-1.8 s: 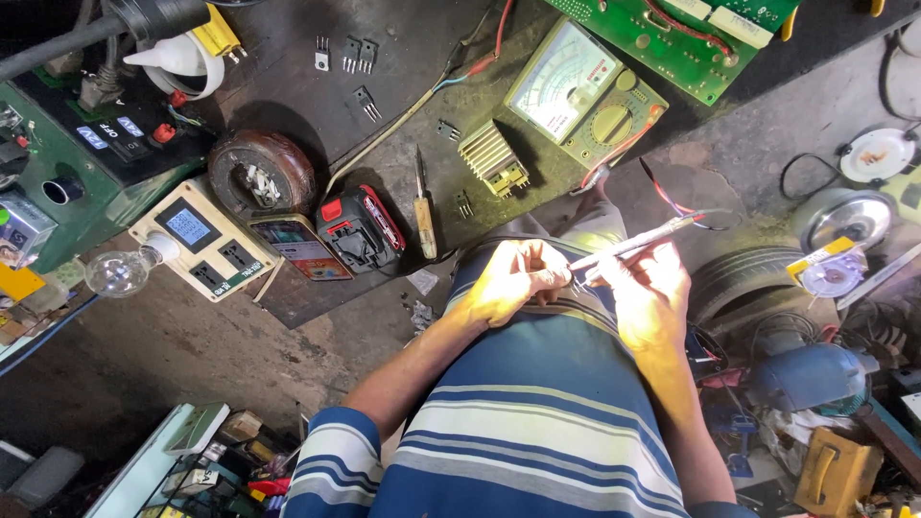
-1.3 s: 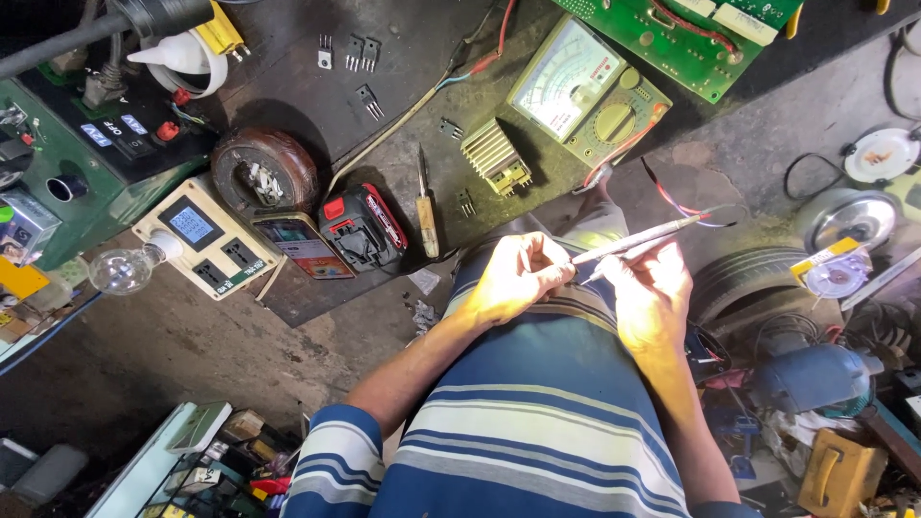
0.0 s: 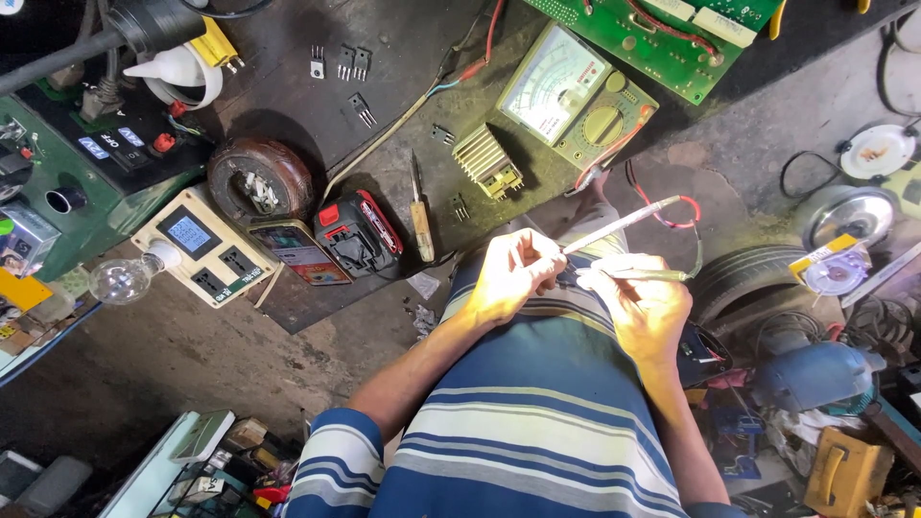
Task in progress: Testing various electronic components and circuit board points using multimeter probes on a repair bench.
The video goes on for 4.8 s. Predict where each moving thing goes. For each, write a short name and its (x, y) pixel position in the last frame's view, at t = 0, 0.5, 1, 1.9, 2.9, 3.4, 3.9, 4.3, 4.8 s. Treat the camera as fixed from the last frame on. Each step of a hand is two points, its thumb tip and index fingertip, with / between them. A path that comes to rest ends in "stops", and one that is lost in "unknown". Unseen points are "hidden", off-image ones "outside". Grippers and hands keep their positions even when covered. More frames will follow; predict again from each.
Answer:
multimeter probe with red lead: (619, 226) (619, 230) (656, 233) (652, 234) (643, 253) (639, 254) (631, 253) stops
multimeter probe with black lead: (640, 275) (666, 265) (675, 247) (676, 244) (673, 264) (667, 266) (661, 263) stops
black three-legged transistor: (567, 278) hidden hidden (364, 92) stops
black three-legged transistor: (443, 134) (443, 134) (443, 134) hidden (586, 269) (581, 273) (575, 276) (571, 273) (569, 270)
left hand: (559, 262)/(559, 262) (559, 267)/(557, 263) (506, 226)/(506, 223) (413, 143)/(431, 129) (574, 279)/(583, 258) (568, 278)/(581, 260) (563, 282)/(572, 264) (560, 277)/(568, 265) (561, 278)/(565, 269)
right hand: (593, 269)/(610, 268) (628, 252)/(630, 255) (644, 244)/(641, 251) (646, 244)/(641, 243) (640, 263)/(627, 255) (636, 268)/(626, 262) (631, 269)/(623, 267) (630, 263)/(619, 263) (630, 258)/(618, 260)

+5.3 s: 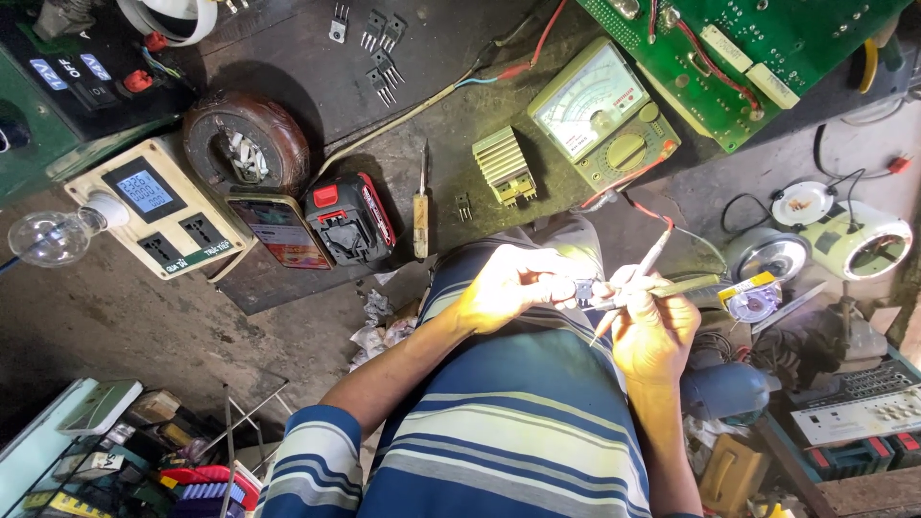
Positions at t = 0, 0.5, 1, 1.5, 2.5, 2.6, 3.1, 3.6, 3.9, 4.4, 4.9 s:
multimeter probe with red lead: (639, 273) (639, 272) (638, 272) (636, 268) (638, 256) (635, 255) (633, 254) (633, 255) (636, 257) (634, 250) (606, 253)
multimeter probe with black lead: (668, 291) (667, 288) (667, 286) (665, 280) (664, 263) (660, 262) (658, 263) (658, 265) (662, 266) (651, 263) (624, 268)
black three-legged transistor: (584, 292) (586, 289) (584, 286) (582, 281) (453, 125) stops
black three-legged transistor: (373, 30) (373, 30) (373, 30) (373, 30) hidden hidden hidden hidden hidden hidden (565, 262)
black three-legged transistor: (391, 33) (391, 33) (391, 33) (391, 33) (391, 33) hidden hidden hidden hidden (557, 234) (580, 259)
left hand: (580, 297)/(583, 295) (571, 293)/(575, 287) (577, 291)/(576, 294) (571, 281)/(579, 273) (382, 58)/(373, 36) (396, 43)/(377, 3) (405, 34)/(389, 7) (401, 46)/(406, 23) (408, 34)/(409, 9) (556, 233)/(558, 217) (570, 261)/(573, 239)
right hand: (640, 288)/(629, 288) (634, 283)/(624, 282) (634, 281)/(623, 279) (632, 276)/(622, 276) (633, 264)/(623, 265) (628, 265)/(618, 268) (627, 266)/(618, 271) (627, 266)/(620, 270) (630, 267)/(622, 271) (615, 263)/(610, 264) (586, 278)/(578, 275)

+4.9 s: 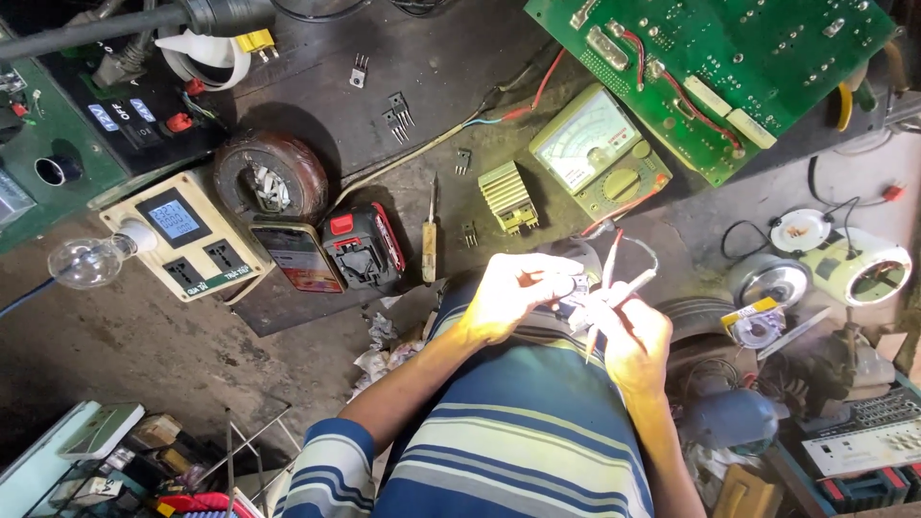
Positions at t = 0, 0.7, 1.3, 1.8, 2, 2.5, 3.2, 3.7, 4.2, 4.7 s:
multimeter probe with red lead: (606, 279) (609, 278) (613, 273) (629, 276) (629, 276) (612, 274) (619, 277) (618, 276) (631, 271) (647, 269)
multimeter probe with black lead: (623, 294) (625, 291) (626, 282) (643, 281) (642, 279) (628, 277) (629, 296) (628, 296) (646, 277) (665, 273)
black three-legged transistor: (567, 288) (569, 291) (487, 191) (417, 105) stops
black three-legged transistor: (581, 285) (580, 287) (543, 233) (434, 96) stops
metal-backed transistor: (358, 72) (358, 72) (358, 72) hidden hidden hidden (595, 288) (593, 285) (474, 194) (370, 114)
left hand: (572, 288)/(574, 266) (573, 287)/(576, 267) (537, 231)/(538, 217) (379, 83)/(385, 63) (368, 92)/(359, 71) (563, 271)/(568, 262) (586, 301)/(590, 275) (587, 306)/(593, 278) (423, 156)/(423, 133) (396, 135)/(374, 89)
right hand: (588, 303)/(580, 301) (596, 302)/(586, 301) (594, 292)/(589, 291) (614, 289)/(608, 286) (615, 286)/(609, 285) (595, 289)/(590, 292) (600, 308)/(592, 302) (600, 304)/(596, 297) (615, 283)/(611, 270) (635, 273)/(631, 265)

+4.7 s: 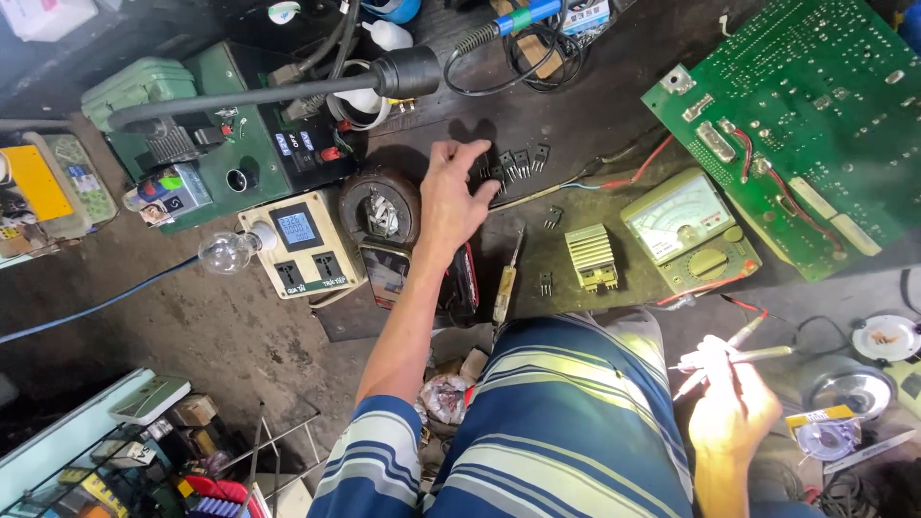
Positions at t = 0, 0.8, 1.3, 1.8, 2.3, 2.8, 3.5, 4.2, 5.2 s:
multimeter probe with red lead: (724, 350) (697, 340) (677, 346) (683, 351) (686, 355) (717, 365) (748, 365) (745, 371) (694, 343)
multimeter probe with black lead: (744, 357) (716, 348) (688, 358) (696, 369) (704, 369) (737, 379) (696, 337) (695, 368) (700, 359)
black three-legged transistor: hidden hidden (651, 344) (659, 356) (652, 358) (660, 381) (634, 368) (641, 409) (633, 394)
left hand: (497, 184)/(488, 143) (564, 251)/(565, 239) (639, 345)/(647, 329) (646, 366)/(653, 333) (643, 356)/(647, 328) (646, 378)/(648, 378) (631, 358)/(631, 366) (636, 395)/(626, 406) (634, 388)/(629, 386)
right hand: (710, 351)/(706, 342) (679, 348)/(678, 336) (655, 364)/(650, 357) (659, 375)/(657, 370) (670, 369)/(661, 366) (707, 368)/(695, 362) (726, 398)/(747, 363) (744, 377)/(741, 365) (658, 366)/(654, 374)

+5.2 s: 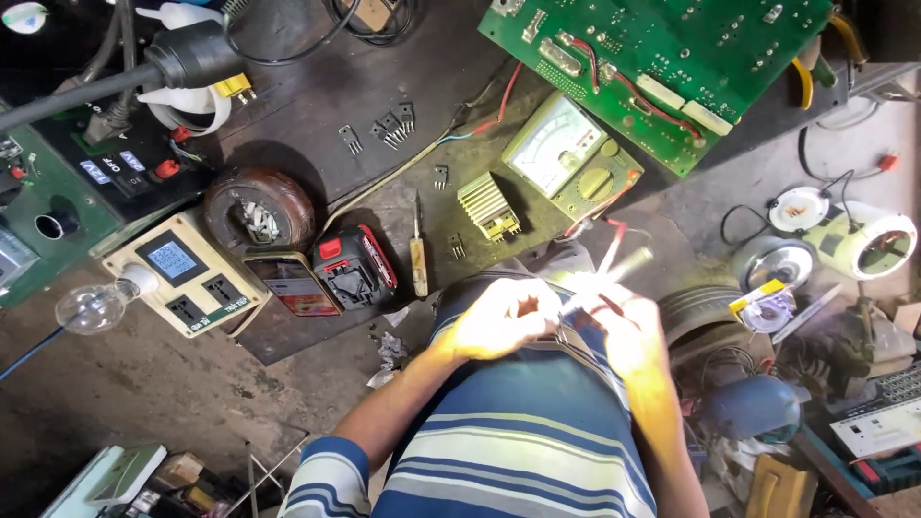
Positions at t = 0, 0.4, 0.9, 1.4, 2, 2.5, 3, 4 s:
multimeter probe with red lead: (604, 265) (623, 261) hidden hidden hidden hidden (674, 297) (591, 284)
multimeter probe with black lead: (613, 278) (584, 293) (555, 284) (550, 332) (544, 319) (593, 285) (593, 316) (629, 316)
black three-legged transistor: (557, 329) hidden hidden hidden hidden hidden (548, 317) (576, 322)
left hand: (556, 324)/(552, 323) (528, 321)/(529, 314) (507, 306)/(505, 299) (501, 338)/(499, 338) (495, 329)/(497, 329) (547, 310)/(546, 314) (539, 326)/(535, 321) (578, 330)/(571, 328)
right hand: (578, 296)/(576, 305) (693, 268)/(633, 251) (616, 223)/(600, 243) (548, 269)/(559, 251) (573, 255)/(573, 251) (587, 312)/(589, 316) (651, 300)/(656, 292) (601, 306)/(596, 289)

